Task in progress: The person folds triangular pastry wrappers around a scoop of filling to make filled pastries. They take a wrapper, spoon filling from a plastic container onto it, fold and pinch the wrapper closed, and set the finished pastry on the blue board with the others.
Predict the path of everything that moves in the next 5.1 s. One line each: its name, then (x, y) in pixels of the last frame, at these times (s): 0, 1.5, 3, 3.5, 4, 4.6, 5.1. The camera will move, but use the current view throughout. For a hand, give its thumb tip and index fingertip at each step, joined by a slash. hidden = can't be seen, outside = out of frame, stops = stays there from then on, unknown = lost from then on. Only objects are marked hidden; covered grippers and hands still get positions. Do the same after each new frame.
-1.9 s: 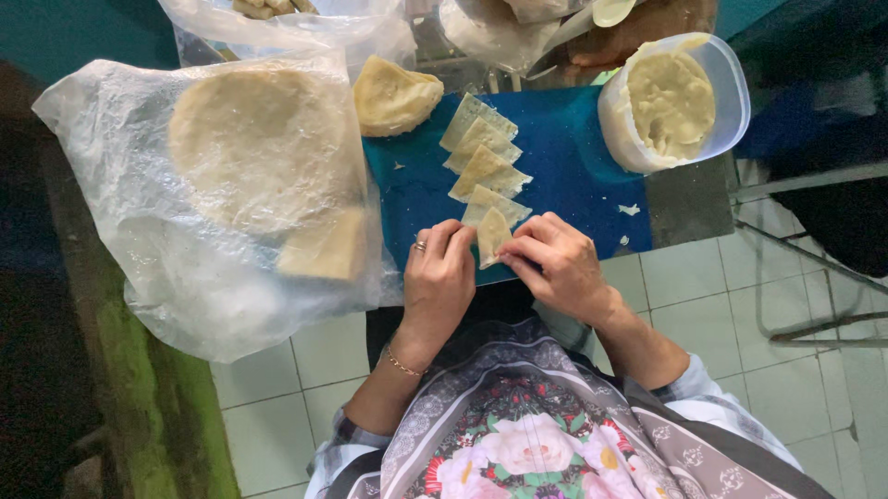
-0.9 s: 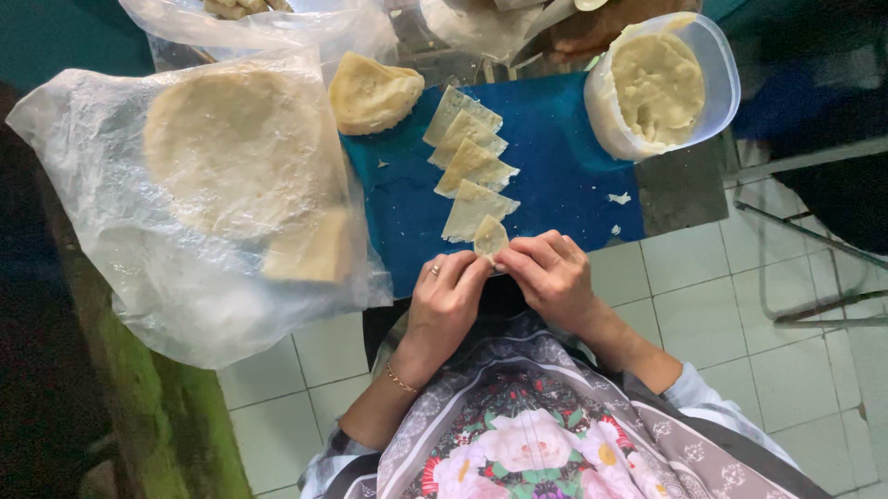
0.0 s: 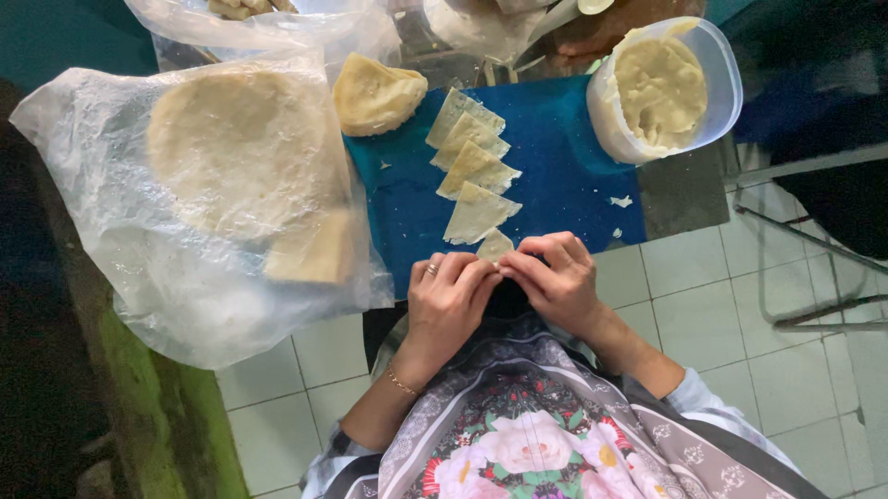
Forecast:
left hand: (493, 273)/(488, 266) (486, 273)/(487, 256) (474, 246)/(463, 233) (475, 246)/(463, 231) (462, 246)/(462, 232) (468, 232)/(480, 202) (468, 241)/(481, 210)

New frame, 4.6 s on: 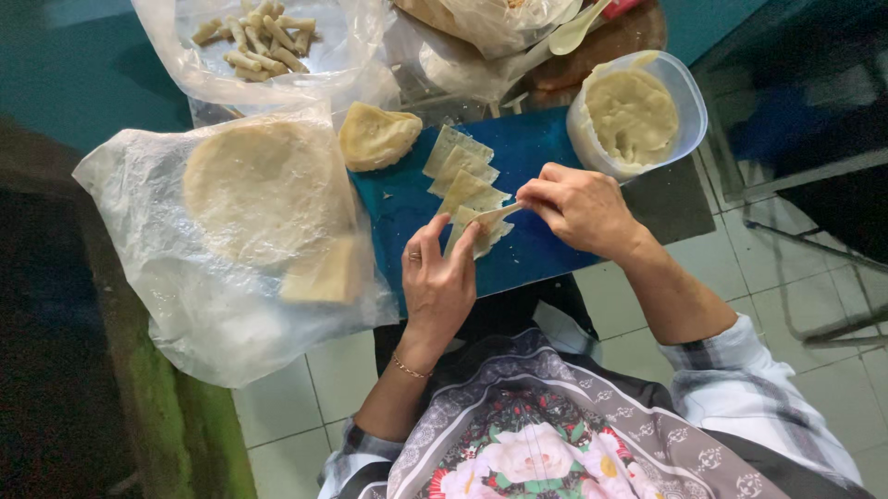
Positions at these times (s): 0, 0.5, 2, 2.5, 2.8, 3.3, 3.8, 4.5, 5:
triangular pastry wrapper: (479, 231) (479, 231) (479, 231) (479, 231) (471, 233) (469, 234) (468, 230) (470, 227) (486, 254)
left hand: (465, 251)/(473, 223) (466, 260)/(475, 230) (457, 264)/(439, 244) (461, 254)/(443, 252) (457, 255)/(440, 250) (452, 255)/(443, 258) (467, 246)/(460, 241) (471, 256)/(471, 246) (478, 267)/(476, 264)

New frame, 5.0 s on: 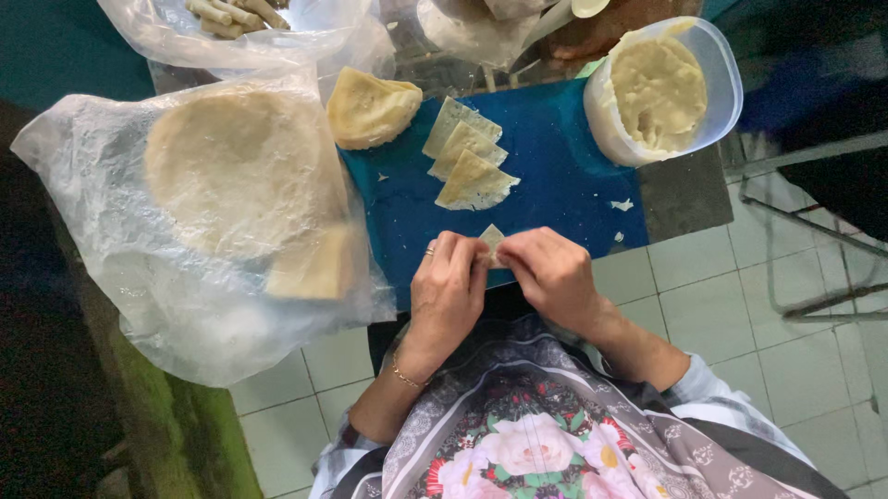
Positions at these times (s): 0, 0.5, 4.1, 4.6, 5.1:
triangular pastry wrapper: (491, 245) (494, 247) hidden hidden outside

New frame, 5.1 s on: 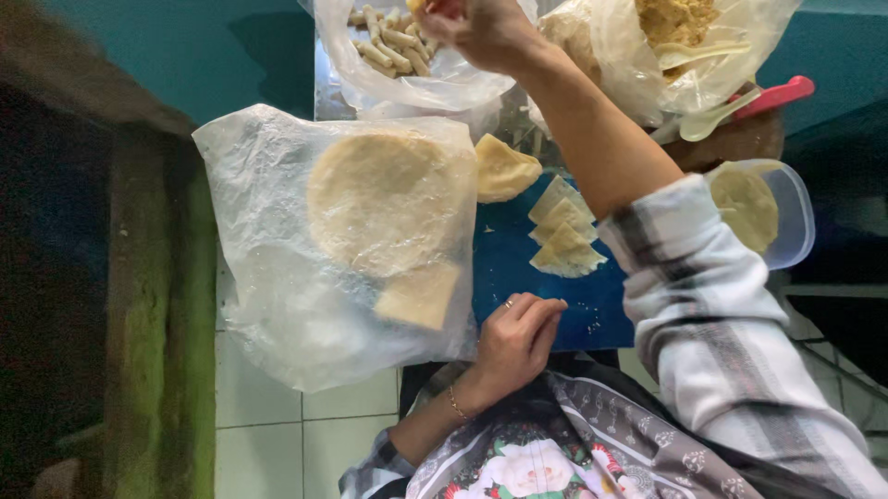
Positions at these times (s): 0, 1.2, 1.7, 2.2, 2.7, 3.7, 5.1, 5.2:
triangular pastry wrapper: (419, 6) (582, 340) (585, 339) (584, 335) (589, 324) (600, 322) stops
left hand: (556, 316)/(561, 306) (572, 347)/(568, 328) (578, 352)/(568, 318) (573, 346)/(561, 306) (571, 338)/(573, 307) (567, 347)/(580, 332) stops
right hand: (430, 36)/(428, 14) (585, 343)/(591, 332) (592, 333)/(592, 332) (589, 341)/(590, 330) (585, 319)/(597, 305) (730, 282)/(737, 269) (607, 330)/(601, 314) (595, 338)/(596, 323)

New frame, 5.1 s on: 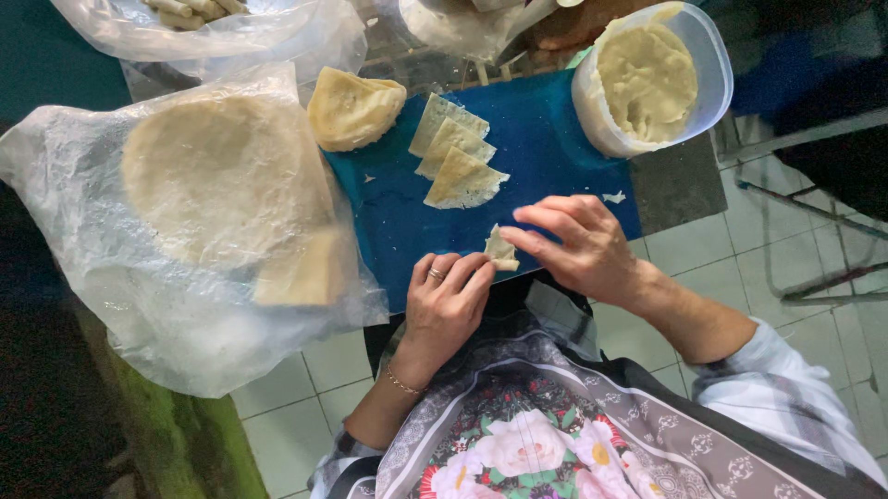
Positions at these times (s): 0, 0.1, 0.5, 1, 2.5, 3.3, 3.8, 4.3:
triangular pastry wrapper: (501, 251) (499, 249) (497, 243) (499, 241) (187, 12) hidden hidden hidden
left hand: (486, 280)/(489, 267) (485, 279)/(489, 264) (494, 265)/(492, 255) (490, 258)/(488, 250) (446, 237)/(449, 222) (447, 212)/(429, 194) (454, 222)/(441, 202) (452, 225)/(443, 206)
right hand: (522, 254)/(508, 239) (513, 266)/(506, 250) (508, 261)/(506, 250) (503, 269)/(506, 257) (273, 1)/outside (604, 106)/(609, 78) unknown

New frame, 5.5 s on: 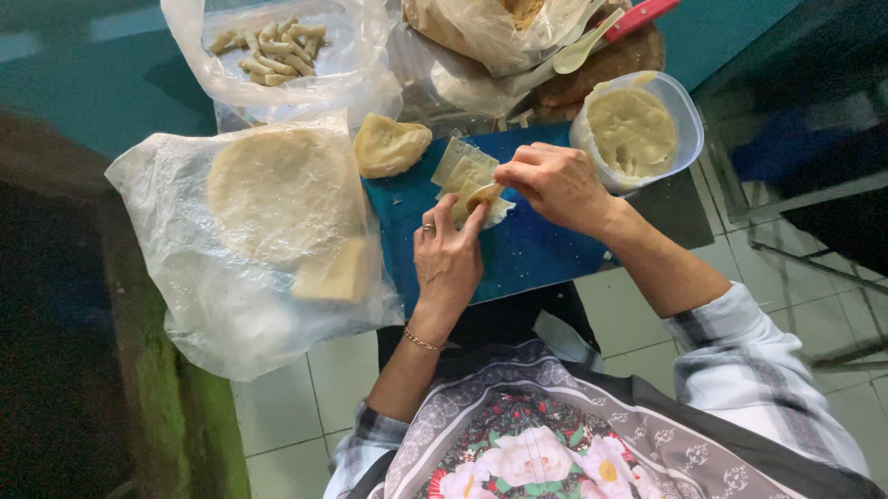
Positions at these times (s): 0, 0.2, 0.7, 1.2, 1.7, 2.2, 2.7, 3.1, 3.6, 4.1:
triangular pastry wrapper: (484, 211) (484, 211) (484, 211) (484, 211) (481, 203) (479, 204) (484, 232) (488, 231) (483, 226) (486, 248)
small cream plastic spoon: (487, 193) (494, 189) (523, 70) (528, 47) (533, 20) hidden hidden hidden hidden hidden
left hand: (470, 235)/(481, 203) (462, 235)/(473, 205) (453, 230)/(446, 210) (461, 227)/(443, 219) (469, 225)/(457, 220) (461, 218)/(456, 212) (472, 248)/(469, 243) (480, 251)/(478, 241) (470, 258)/(476, 245) (479, 265)/(477, 264)
right hand: (507, 184)/(503, 178) (515, 177)/(508, 172) (556, 56)/(550, 58) (525, 4)/(527, 5) (499, 211)/(511, 205) (493, 210)/(497, 191) (501, 246)/(502, 228) (506, 250)/(510, 226) (492, 263)/(489, 236) (494, 267)/(493, 259)

